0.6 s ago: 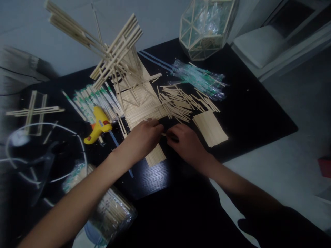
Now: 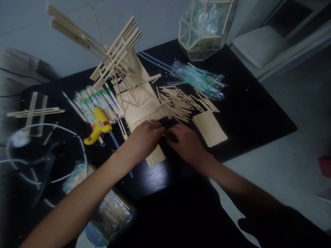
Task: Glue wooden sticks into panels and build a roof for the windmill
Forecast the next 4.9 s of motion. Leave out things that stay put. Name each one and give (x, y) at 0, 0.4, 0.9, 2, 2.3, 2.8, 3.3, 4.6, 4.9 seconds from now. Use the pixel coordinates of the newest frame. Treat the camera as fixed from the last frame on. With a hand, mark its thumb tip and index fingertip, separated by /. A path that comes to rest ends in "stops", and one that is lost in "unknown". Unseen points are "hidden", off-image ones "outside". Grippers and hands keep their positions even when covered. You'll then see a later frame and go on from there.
short wooden stick: (164, 135) (172, 137) (172, 137) (166, 136) (162, 135) (160, 143) stops
left hand: (157, 134)/(160, 140) (157, 134)/(159, 140) (157, 133)/(159, 140) (146, 141)/(142, 131) (156, 158)/(151, 130) (155, 161)/(154, 133) (158, 163)/(156, 132) (158, 159)/(157, 138) (158, 159)/(158, 138)
right hand: (169, 137)/(167, 139) (182, 141)/(180, 142) (181, 141)/(180, 143) (172, 139)/(170, 141) (167, 139)/(165, 139) (160, 144)/(158, 146) (163, 148)/(159, 150) (164, 151)/(158, 150) (164, 151)/(157, 149)

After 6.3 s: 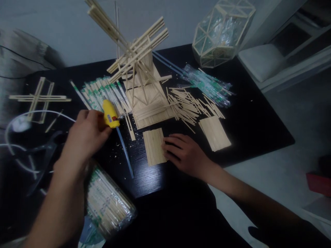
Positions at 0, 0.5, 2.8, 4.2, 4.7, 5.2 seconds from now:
yellow hot glue gun: (109, 116) (125, 122) (144, 150) hidden (145, 150) (141, 145)
left hand: (109, 126)/(103, 117) (123, 135)/(119, 124) (147, 157)/(137, 161) unknown

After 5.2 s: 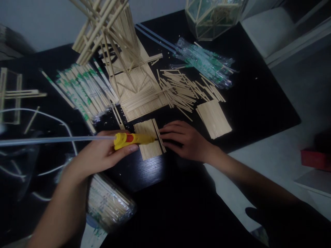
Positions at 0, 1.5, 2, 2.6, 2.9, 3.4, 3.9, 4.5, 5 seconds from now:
yellow hot glue gun: (130, 140) (90, 112) stops
left hand: (132, 145)/(127, 148) (153, 156)/(153, 133) (154, 154)/(158, 136) (156, 153)/(158, 137) (157, 154)/(158, 138) (157, 153)/(159, 134) stops

